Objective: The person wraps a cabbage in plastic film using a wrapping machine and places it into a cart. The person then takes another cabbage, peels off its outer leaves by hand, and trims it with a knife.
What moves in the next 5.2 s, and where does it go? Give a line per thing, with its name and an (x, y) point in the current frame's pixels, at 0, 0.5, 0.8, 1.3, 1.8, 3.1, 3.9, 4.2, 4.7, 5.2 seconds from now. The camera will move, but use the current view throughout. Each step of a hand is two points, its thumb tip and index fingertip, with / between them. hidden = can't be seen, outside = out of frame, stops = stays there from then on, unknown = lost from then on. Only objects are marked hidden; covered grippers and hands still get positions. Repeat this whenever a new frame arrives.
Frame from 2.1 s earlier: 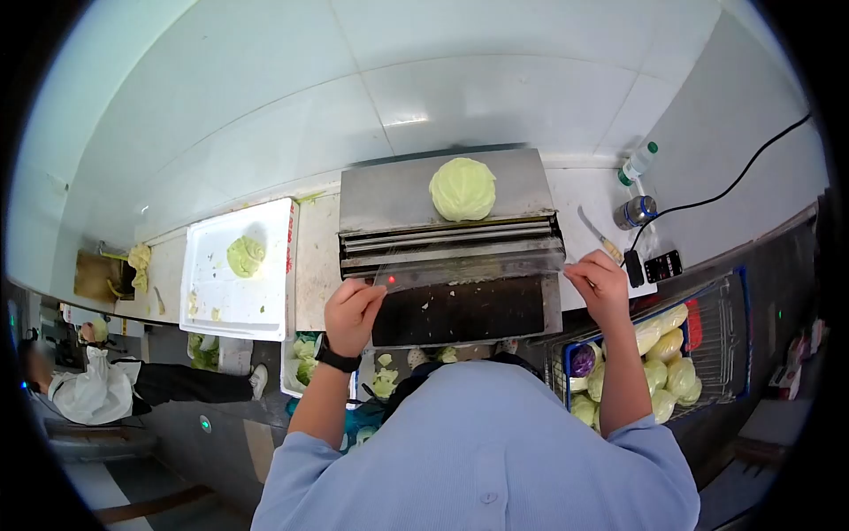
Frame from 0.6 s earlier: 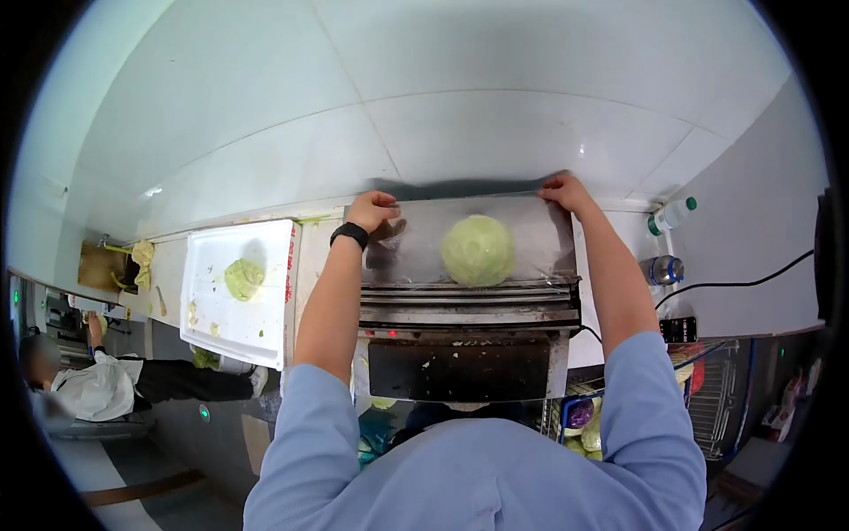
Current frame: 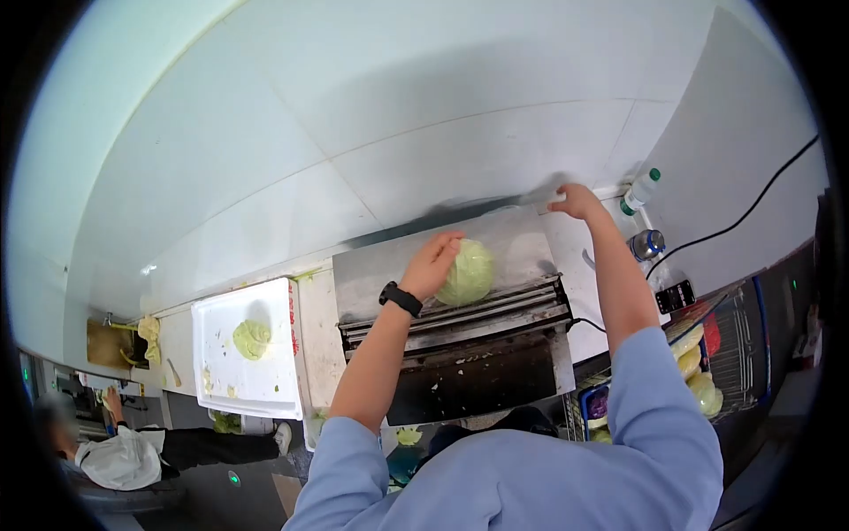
round green cabbage: (464, 272) (461, 273) (460, 275) (463, 277) (462, 273) (460, 301) (477, 367) (480, 371) (480, 368) (480, 399)
clear plastic film: (488, 252) (462, 275) (459, 279) (462, 279) (461, 282) (462, 305) (477, 352) (476, 355) (475, 355) (474, 384)
left hand: (455, 241)/(459, 234) (426, 229)/(448, 239) (412, 232)/(410, 237) (441, 238)/(442, 229) (433, 260)/(422, 240) (466, 336)/(452, 287) (478, 403)/(445, 341) (474, 408)/(435, 353) (460, 402)/(443, 370) (450, 425)/(449, 413)
right hand: (545, 197)/(552, 185) (471, 228)/(456, 236) (487, 221)/(494, 219) (459, 234)/(452, 234) (501, 232)/(485, 234) (476, 338)/(475, 264) (486, 404)/(493, 331) (487, 405)/(500, 336) (487, 404)/(501, 336) (488, 432)/(495, 364)

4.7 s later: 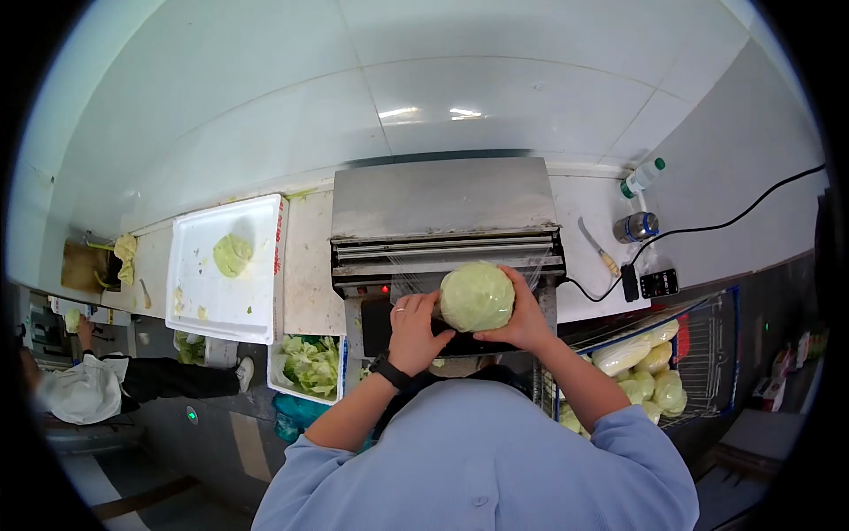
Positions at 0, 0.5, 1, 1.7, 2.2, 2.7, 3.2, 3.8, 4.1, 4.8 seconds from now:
round green cabbage: (476, 296) (472, 330) (452, 394) (520, 476) (515, 513) (492, 505) (468, 469) (470, 484) (476, 485) (440, 476)
clear plastic film: (472, 283) (466, 314) (436, 396) (518, 467) (514, 509) (490, 500) (490, 490) (481, 491) (482, 483) (465, 476)
left hand: (449, 332)/(437, 294) (435, 356)/(435, 343) (390, 395)/(389, 388) (486, 434)/(491, 427) (485, 514)/(513, 471) (478, 529)/(474, 465) (418, 475)/(452, 441) (411, 496)/(453, 458) (417, 496)/(462, 460) (375, 486)/(425, 447)
right hand: (477, 337)/(500, 268) (476, 366)/(489, 298) (462, 423)/(471, 374) (536, 510)/(522, 446) outside/(543, 468) (499, 516)/(525, 457) (531, 510)/(539, 503) (534, 477)/(525, 483) (530, 459)/(518, 463) (545, 458)/(532, 442)

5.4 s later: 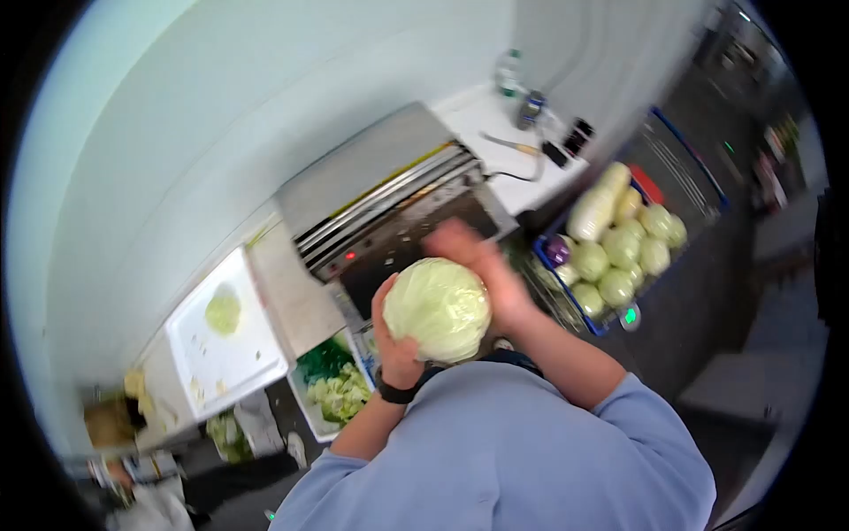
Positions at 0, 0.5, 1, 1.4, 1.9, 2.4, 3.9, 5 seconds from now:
round green cabbage: (436, 309) (519, 303) (629, 228) (644, 225) (639, 186) (628, 192) hidden hidden
clear plastic film: (439, 309) (519, 303) (629, 228) (644, 225) (639, 186) (628, 192) hidden hidden
loose-leaved green cabbage: (223, 312) (223, 312) (223, 312) (223, 312) (223, 312) (223, 312) (220, 311) (333, 301)
left hand: (410, 340)/(393, 276) (453, 283)/(487, 274) (584, 234)/(566, 219) (603, 207)/(589, 210) (553, 275)/(541, 277) (559, 276)/(548, 278) (226, 317)/(200, 320) (290, 312)/(290, 274)
right hand: (482, 238)/(443, 227) (535, 244)/(489, 240) (627, 253)/(599, 217) (632, 244)/(600, 226) (636, 196)/(651, 176) (622, 204)/(635, 181) (359, 358)/(351, 346) (340, 290)/(328, 281)

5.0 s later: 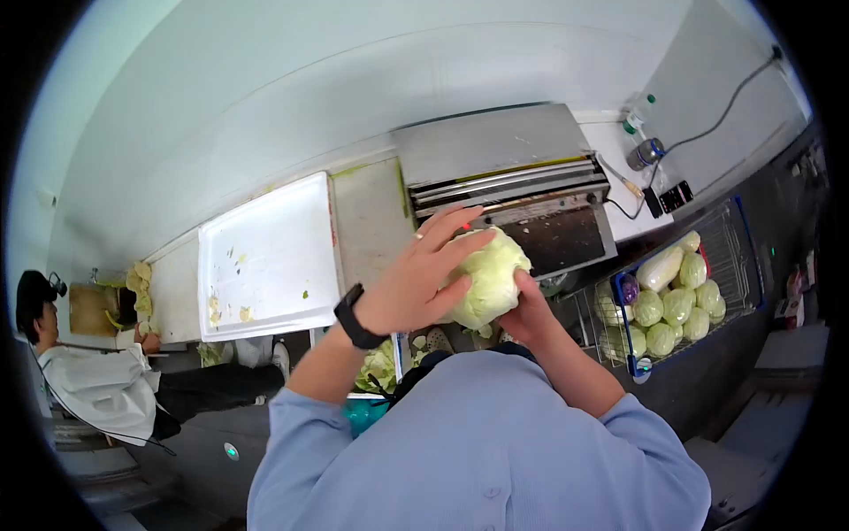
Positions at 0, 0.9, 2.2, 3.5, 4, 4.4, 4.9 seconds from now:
loose-leaved green cabbage: (486, 276) (585, 267) (478, 301) (402, 341) (408, 313) (407, 330) (433, 339)
small cabbage leaf scrap: hidden (637, 262) (394, 389) hidden hidden hidden hidden
left hand: (465, 277)/(490, 235) (625, 263)/(647, 258) (421, 386)/(418, 383) (349, 399)/(352, 395) (325, 412)/(318, 398) (345, 404)/(328, 377) (378, 400)/(351, 369)
right hand: (516, 270)/(475, 251) (649, 277)/(615, 251) (518, 277)/(464, 295) (398, 358)/(391, 331) (426, 311)/(389, 313) (423, 321)/(372, 329) (453, 325)/(397, 331)

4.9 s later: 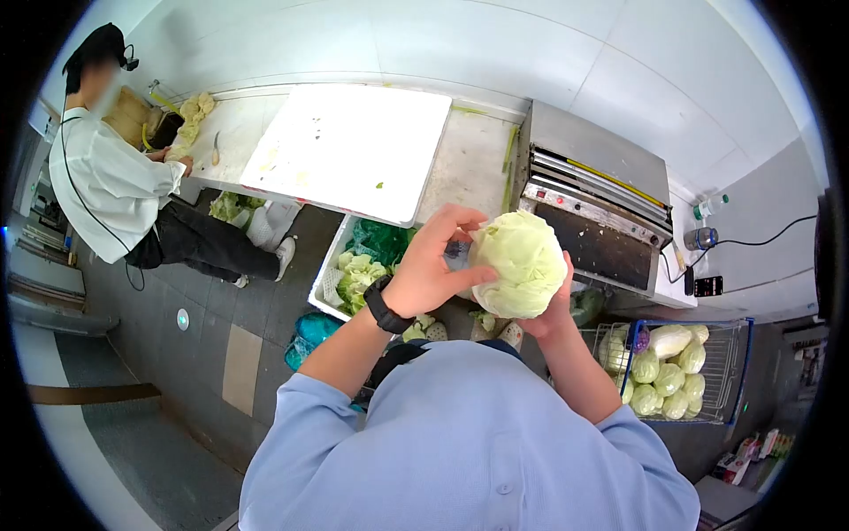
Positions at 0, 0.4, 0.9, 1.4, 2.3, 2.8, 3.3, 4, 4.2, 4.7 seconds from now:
loose-leaved green cabbage: (519, 264) (515, 259) (510, 246) (496, 228) (521, 239) (518, 225) (530, 233) (519, 260) (513, 264) (509, 262)
left hand: (489, 272)/(487, 225) (473, 253)/(477, 234) (453, 285)/(454, 281) (457, 277)/(453, 239) (487, 284)/(479, 253) (466, 306)/(475, 300) (426, 294)/(420, 239) (467, 276)/(474, 232) (488, 290)/(499, 238) (462, 270)/(472, 252)
right hand: (561, 248)/(511, 231) (557, 242)/(510, 227) (554, 230)/(498, 215) (540, 229)/(496, 215) (557, 249)/(526, 224) (570, 224)/(513, 205) (547, 228)/(494, 220) (564, 242)/(506, 227) (559, 244)/(501, 231) (557, 241)/(504, 231)

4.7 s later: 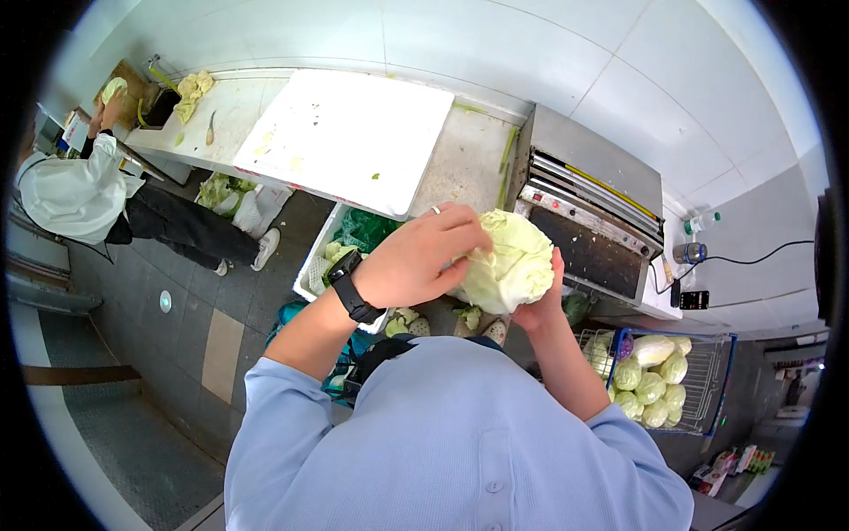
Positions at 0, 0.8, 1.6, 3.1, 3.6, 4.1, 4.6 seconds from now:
loose-leaved green cabbage: (507, 262) (512, 256) (519, 244) (509, 226) (518, 227) (515, 230) (502, 233)
large cabbage leaf: hidden hidden hidden (496, 250) (505, 251) (508, 258) (513, 301)
left hand: (466, 265)/(477, 248) (462, 254)/(474, 243) (471, 273)/(472, 245) (483, 267)/(472, 233) (490, 264)/(484, 238) (501, 267)/(490, 251) (476, 302)/(484, 300)
right hand: (556, 244)/(503, 230) (563, 240)/(508, 221) (566, 237)/(514, 217) (550, 240)/(538, 201) (558, 242)/(550, 201) (575, 236)/(543, 201) (551, 227)/(505, 208)

